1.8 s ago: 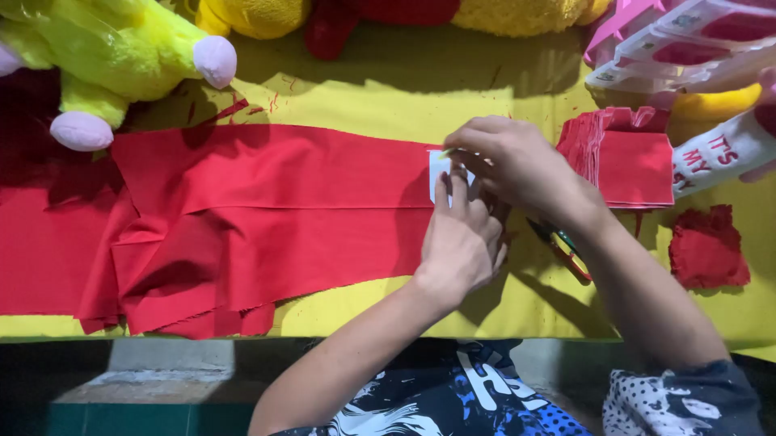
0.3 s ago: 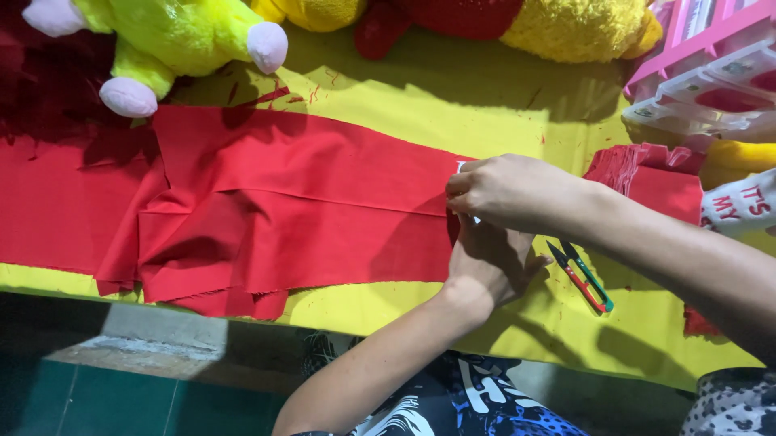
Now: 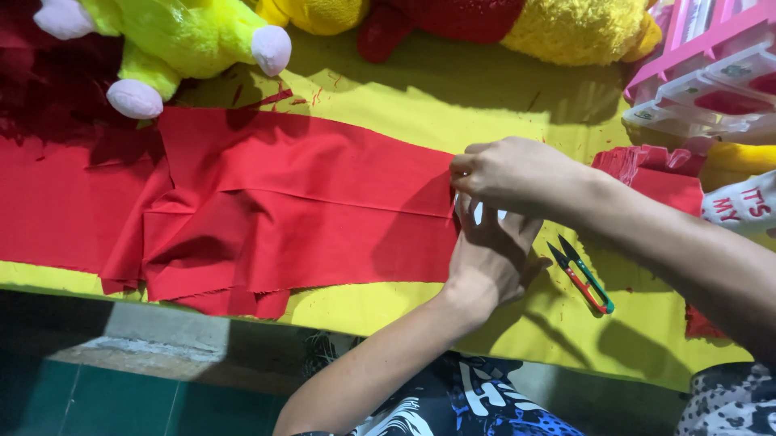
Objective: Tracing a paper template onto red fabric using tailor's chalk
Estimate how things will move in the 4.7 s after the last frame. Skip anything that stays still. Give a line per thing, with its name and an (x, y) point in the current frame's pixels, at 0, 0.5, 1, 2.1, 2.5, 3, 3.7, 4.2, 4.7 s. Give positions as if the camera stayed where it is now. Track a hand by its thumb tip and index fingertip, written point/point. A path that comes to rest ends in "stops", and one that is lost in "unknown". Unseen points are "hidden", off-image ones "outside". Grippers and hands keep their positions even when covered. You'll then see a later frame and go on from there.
yellow tailor's chalk: hidden hidden hidden (492, 174) (520, 182) (493, 172) (465, 161) (480, 200) (499, 249)
left hand: (549, 270)/(542, 210) (546, 264)/(540, 207) (548, 267)/(537, 215) (514, 266)/(527, 217) (507, 252)/(525, 208) (524, 270)/(510, 245) (526, 266)/(497, 257) (504, 266)/(509, 231) (492, 202)/(496, 211)
right hand: (473, 183)/(469, 192) (473, 180)/(474, 195) (463, 216)/(472, 223) (517, 162)/(497, 169) (535, 180)/(525, 172) (479, 164)/(470, 174) (493, 161)/(462, 176) (508, 142)/(499, 151) (505, 260)/(504, 252)

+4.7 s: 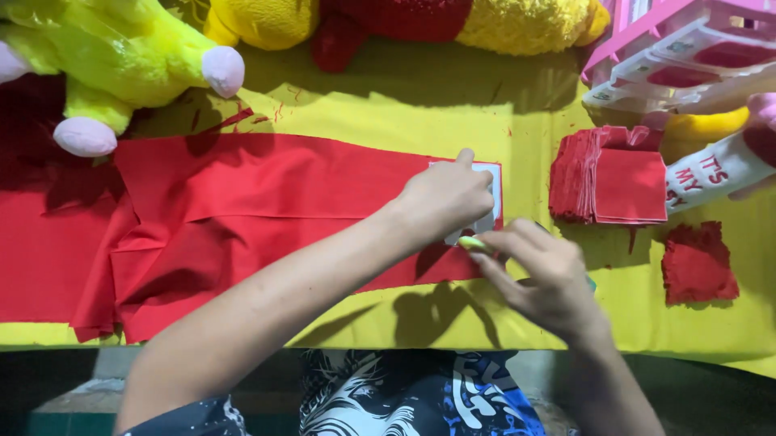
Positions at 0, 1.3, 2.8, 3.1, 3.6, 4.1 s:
right hand: (479, 254)/(477, 246) (431, 230)/(437, 236) (431, 234)/(434, 230) (431, 232)/(430, 227) (441, 238)/(443, 241) (466, 241)/(466, 229)

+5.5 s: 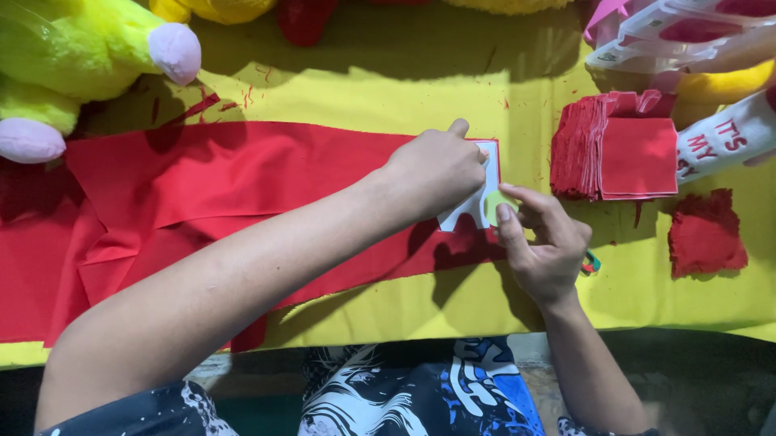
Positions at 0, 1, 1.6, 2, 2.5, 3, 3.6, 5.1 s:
yellow tailor's chalk: (500, 208) hidden (411, 262) (424, 239) hidden hidden (474, 227) (483, 209)
white paper template: (467, 183) (467, 183) (467, 183) (467, 183) (467, 183) (467, 183) (381, 182) (375, 201)
left hand: (456, 172)/(458, 179) (455, 172)/(458, 176) (450, 174)/(455, 179) (450, 180)/(456, 178) (458, 169)/(456, 175) (457, 168)/(457, 177) (379, 219)/(395, 185) (393, 240)/(373, 188)
right hand: (502, 204)/(506, 183) (431, 236)/(438, 234) (408, 286)/(412, 275) (420, 259)/(424, 250) (419, 227)/(429, 229) (418, 258)/(416, 247) (474, 253)/(471, 223) (479, 238)/(476, 204)

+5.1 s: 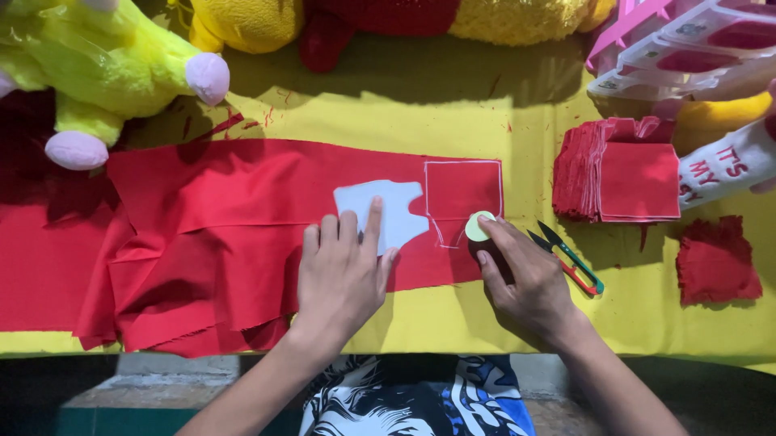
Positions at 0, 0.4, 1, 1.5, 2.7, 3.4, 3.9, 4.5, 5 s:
yellow tailor's chalk: (480, 225) (479, 225) (479, 225) (479, 225) (478, 224) (478, 223) (477, 223) (478, 223) (439, 193)
white paper template: (378, 214) (392, 234) stops
left hand: (394, 252)/(377, 202) (387, 258)/(394, 231) (393, 260)/(394, 229) (397, 263)/(395, 230) (397, 258)/(398, 228) (381, 254)/(388, 224) (395, 261)/(403, 233) (407, 263)/(417, 233) (406, 264)/(415, 236)
right hand: (476, 253)/(473, 220) (476, 252)/(474, 221) (476, 252)/(476, 220) (477, 251)/(474, 219) (478, 250)/(476, 219) (478, 247)/(475, 218) (477, 249)/(474, 218) (475, 249)/(475, 217) (445, 200)/(434, 168)

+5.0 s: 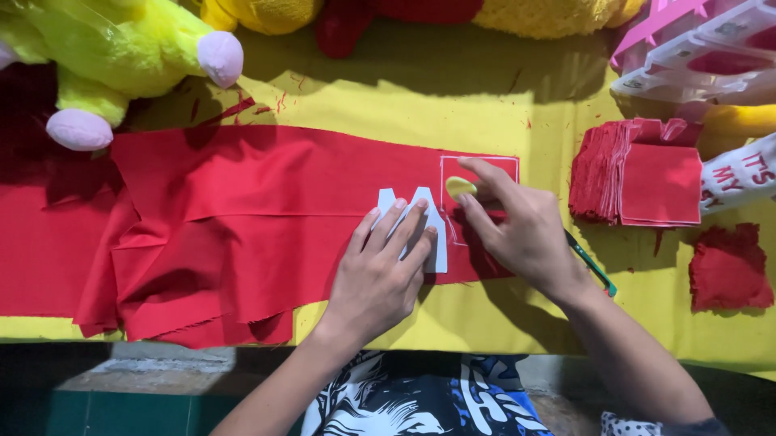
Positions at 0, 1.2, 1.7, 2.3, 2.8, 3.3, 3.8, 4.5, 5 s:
yellow tailor's chalk: (461, 188) (436, 181) (434, 180) (457, 163) (481, 148) (479, 149) (478, 151) (475, 149) (479, 139)
white paper template: (410, 233) (410, 233) (410, 233) (406, 232) (405, 204) (393, 189) (402, 192) stops
left hand: (422, 259)/(432, 231) (418, 256)/(428, 228) (417, 257)/(430, 222) (424, 256)/(430, 223) (373, 222)/(412, 204) (391, 215)/(415, 201) (402, 221)/(429, 186) (410, 213)/(426, 181) (410, 211)/(430, 178)
right hand: (466, 196)/(457, 162) (437, 186)/(430, 165) (433, 185)/(427, 165) (460, 164)/(456, 143) (483, 146)/(484, 132) (484, 147)/(482, 130) (482, 149)/(480, 132) (480, 147)/(478, 130) (486, 148)/(471, 138)

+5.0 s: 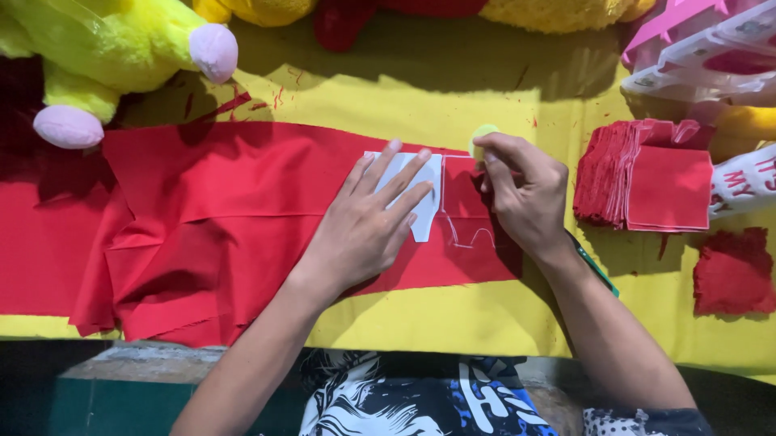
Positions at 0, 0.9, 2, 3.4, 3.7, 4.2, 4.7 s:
yellow tailor's chalk: (484, 140) (552, 130) (518, 160) (489, 139) (487, 139) (486, 150) (486, 186)
white paper template: (404, 193) (442, 190) stops
long red fabric piece: (309, 216) (345, 220) stops
left hand: (411, 214)/(432, 181) (343, 197)/(342, 148) (455, 220)/(465, 179) (454, 212)/(471, 171) (455, 214)/(473, 171) (451, 216)/(469, 173) (450, 219)/(468, 174)
right hand: (491, 150)/(476, 140) (531, 179)/(540, 131) (518, 171)/(528, 140) (486, 144)/(484, 116) (484, 144)/(483, 118) (484, 158)/(480, 134) (484, 197)/(476, 176)

